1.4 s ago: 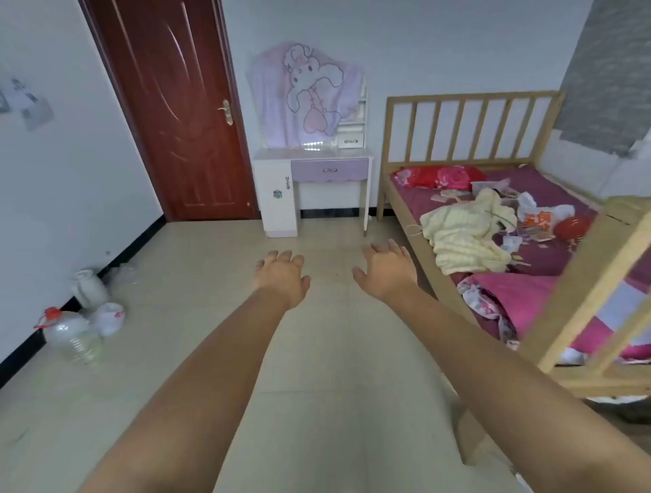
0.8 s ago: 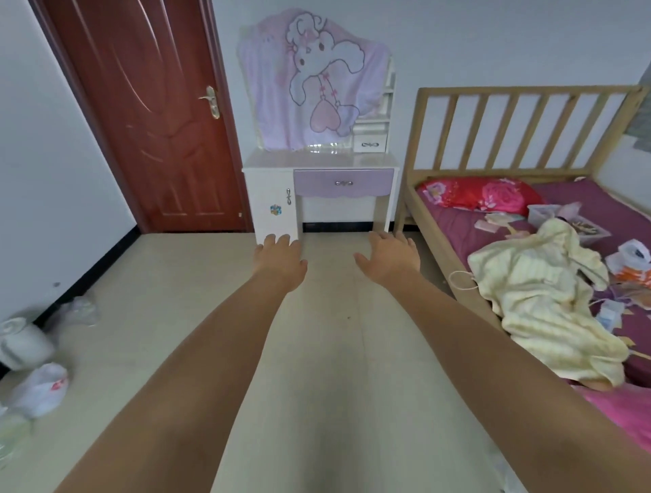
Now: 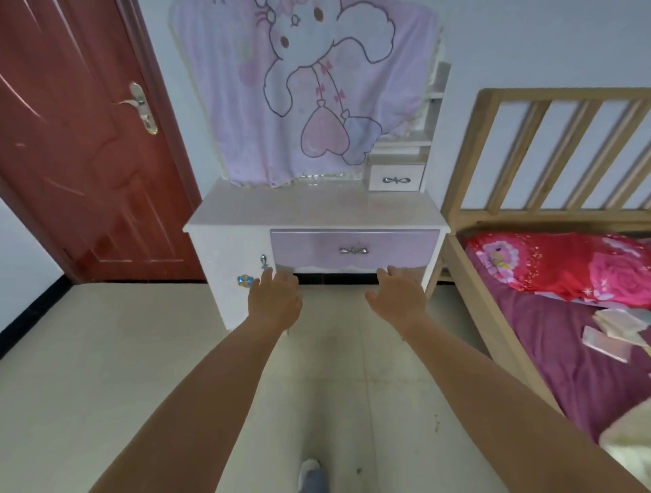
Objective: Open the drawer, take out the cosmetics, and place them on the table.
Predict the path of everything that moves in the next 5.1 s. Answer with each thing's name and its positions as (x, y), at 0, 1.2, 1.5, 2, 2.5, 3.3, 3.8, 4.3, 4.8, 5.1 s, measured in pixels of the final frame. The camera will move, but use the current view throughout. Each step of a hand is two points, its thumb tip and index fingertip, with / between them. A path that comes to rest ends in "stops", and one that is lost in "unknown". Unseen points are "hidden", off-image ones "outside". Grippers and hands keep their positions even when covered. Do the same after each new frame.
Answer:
wooden drawer with lilac front: (354, 249) (357, 250) (360, 259) (358, 267) (361, 271) (362, 280) stops
small round white jar: hidden hidden (300, 241) (300, 241) (300, 241) (286, 239) (215, 210) (201, 209) stops
square silver cosmetic box: hidden hidden (314, 239) (314, 239) (314, 239) (310, 248) (243, 202) (228, 209) stops
left hand: (297, 290)/(291, 276) (313, 247)/(314, 237) (310, 262)/(313, 256) (309, 274)/(313, 267) (315, 273)/(314, 271) (292, 252)/(281, 248) (222, 218)/(211, 211) (208, 217)/(197, 211) (297, 268)/(300, 261) (295, 272)/(298, 261)
right hand: (370, 287)/(380, 272) (355, 257)/(356, 254) (360, 275)/(360, 270) (368, 271)/(371, 271) (360, 278)/(368, 278) (314, 264)/(306, 253) (245, 216)/(242, 205) (229, 220)/(229, 209) (323, 273)/(323, 264) (324, 279)/(326, 269)

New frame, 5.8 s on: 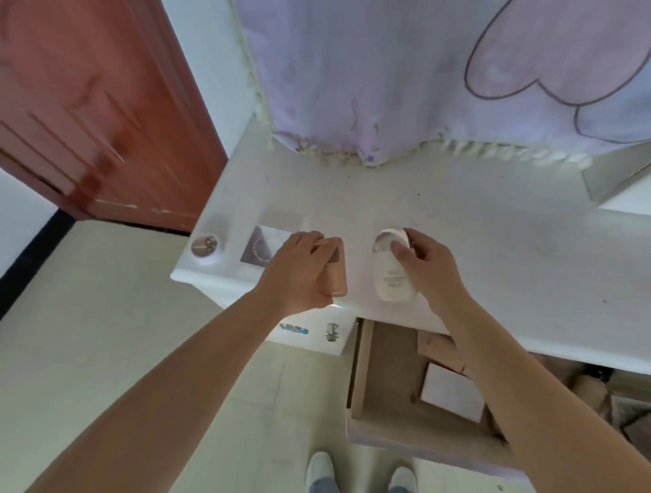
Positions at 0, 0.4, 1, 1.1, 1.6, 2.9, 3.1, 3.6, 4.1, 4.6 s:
tan eyeshadow palette: (325, 267) (321, 262) (308, 260) stops
white oval sunscreen bottle: (393, 266) (377, 264) stops
peach cosmetic bottle: (442, 349) (442, 349) (442, 349) (442, 349) (434, 350) (422, 264) (425, 268) (416, 274) stops
rectangular mirrored palette: (453, 392) (453, 392) (453, 392) (453, 392) (485, 403) (482, 282) (483, 281) (491, 285) stops
small pink eyeshadow palette: (523, 415) (523, 415) (523, 415) (523, 415) (523, 415) (523, 415) (523, 415) (523, 415) (525, 418) (546, 429)
dark nine-pan eyeshadow palette: (639, 432) (639, 432) (639, 432) (639, 432) (639, 432) (639, 432) (639, 432) (639, 432) (642, 424) outside
left hand: (332, 296)/(338, 238) (325, 292)/(336, 245) (409, 371)/(425, 340) (415, 367)/(431, 335) (420, 367)/(416, 334) (439, 288)/(412, 266) (440, 295)/(416, 271) (472, 410)/(473, 392) (534, 423)/(531, 395) (554, 431)/(549, 412)
right hand: (393, 242)/(384, 237) (395, 240)/(392, 253) (445, 399)/(436, 361) (438, 391)/(426, 355) (476, 413)/(465, 368) (484, 294)/(471, 269) (486, 302)/(477, 266) (568, 430)/(566, 423) (617, 436)/(645, 389) (638, 460)/(639, 411)

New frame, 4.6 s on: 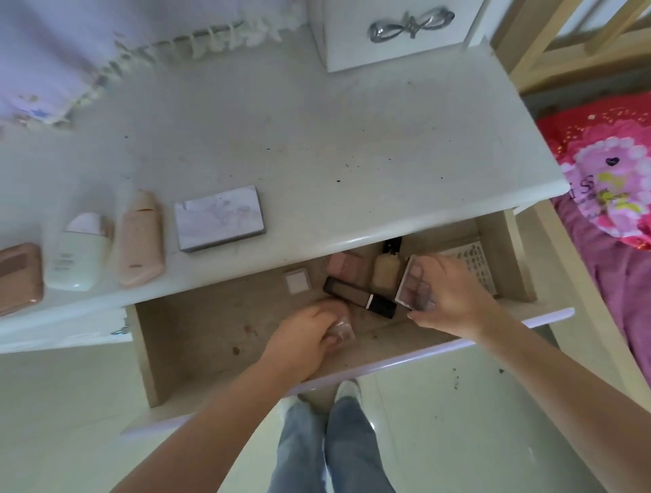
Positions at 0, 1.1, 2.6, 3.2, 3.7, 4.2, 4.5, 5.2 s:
small pink eyeshadow palette: (339, 327) (300, 204) stops
dark nine-pan eyeshadow palette: (418, 286) (366, 188) stops
false eyelash tray: (463, 269) (439, 274) (453, 182) (448, 185) (451, 183) (475, 165) stops
rounded pink compact: hidden (324, 289) (382, 172) (444, 94) (456, 82) (464, 74) stops
dark rectangular foundation bottle: (359, 297) (359, 297) (359, 297) (359, 297) (359, 297) (359, 297) (361, 300) (379, 244)
translucent white square palette: (410, 287) (410, 287) (410, 287) (410, 287) (410, 287) (410, 287) (410, 283) (469, 249)
left hand: (340, 328)/(342, 309) (335, 301)/(345, 290) (376, 166)/(360, 151) (438, 78)/(434, 70) (452, 51)/(440, 43) (439, 210)/(439, 190) (357, 308)/(358, 285) (398, 267)/(383, 247)
right hand: (412, 318)/(411, 271) (436, 287)/(424, 262) (431, 152)/(413, 140) (504, 153)/(507, 128) (512, 139)/(503, 140) (536, 155)/(531, 142) (425, 297)/(418, 264) (481, 285)/(463, 225)

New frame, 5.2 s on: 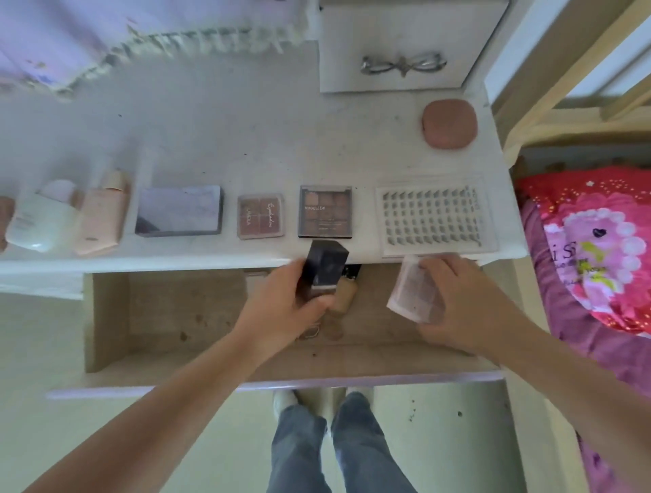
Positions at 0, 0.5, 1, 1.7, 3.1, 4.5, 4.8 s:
dark rectangular foundation bottle: (322, 268) (347, 136) (360, 126) stops
translucent white square palette: (417, 291) (400, 139) stops
tiny clear square case: (255, 282) hidden hidden (253, 277) (269, 129) (281, 111) (281, 111)
beige foundation bottle with black cap: (345, 291) (345, 291) (345, 291) (345, 280) (321, 131) (335, 133) (335, 133)
left hand: (334, 294)/(325, 272) (355, 121)/(338, 121) (356, 107)/(338, 115) (270, 311)/(251, 273) (276, 143)/(265, 104) (211, 358)/(214, 360) (209, 364)/(207, 386)
right hand: (414, 329)/(413, 267) (406, 162)/(390, 119) (396, 160)/(387, 115) (323, 294)/(358, 278) (309, 150)/(326, 126) (296, 311)/(302, 273) (299, 308)/(301, 285)

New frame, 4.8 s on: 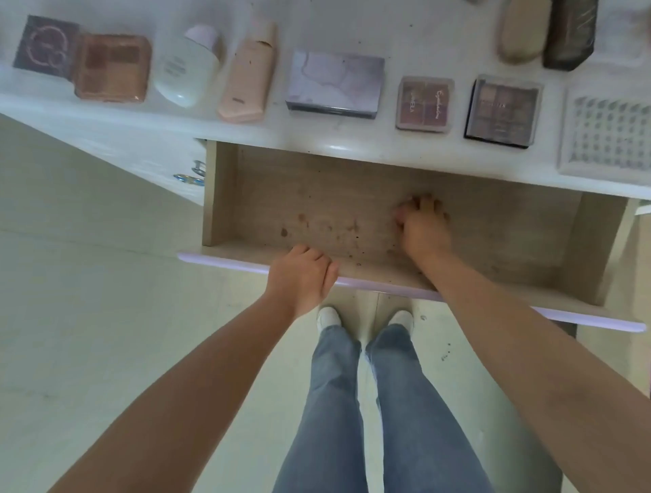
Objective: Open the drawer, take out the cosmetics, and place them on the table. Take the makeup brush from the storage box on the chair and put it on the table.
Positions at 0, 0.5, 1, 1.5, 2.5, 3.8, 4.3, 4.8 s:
wooden drawer with lilac front: (412, 234) (412, 234) (412, 234) (412, 234) (405, 210) (270, 178) hidden hidden
small pink blush case: (407, 213) (436, 155) (447, 20) (462, 23) (462, 23) hidden hidden hidden
left hand: (330, 261)/(318, 282) (353, 173)/(351, 161) (373, 80)/(356, 38) (389, 234)/(381, 164) (332, 236)/(336, 156) outside unknown
right hand: (403, 229)/(407, 207) (419, 185)/(433, 155) (445, 21)/(452, 26) (421, 247)/(444, 217) (457, 245)/(479, 181) outside unknown

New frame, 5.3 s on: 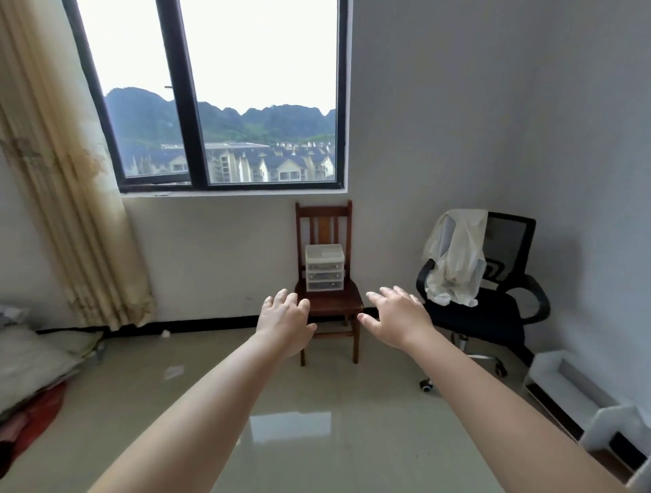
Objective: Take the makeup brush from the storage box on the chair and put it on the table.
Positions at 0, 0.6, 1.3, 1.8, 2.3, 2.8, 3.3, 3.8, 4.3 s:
left hand: (315, 318)/(304, 299) (313, 239)/(308, 232) (307, 241)/(303, 241) (308, 260)/(306, 257) (305, 263)/(305, 260) (307, 276)/(303, 275) (307, 276)/(305, 277) (307, 277)/(304, 279) (313, 273)/(313, 271)
right hand: (358, 311)/(368, 288) (344, 233)/(350, 230) (327, 239)/(332, 241) (324, 266)/(328, 271) (322, 275)/(323, 274) (322, 278)/(322, 280) (330, 277)/(324, 270) (329, 276)/(327, 276) (336, 278)/(336, 272)

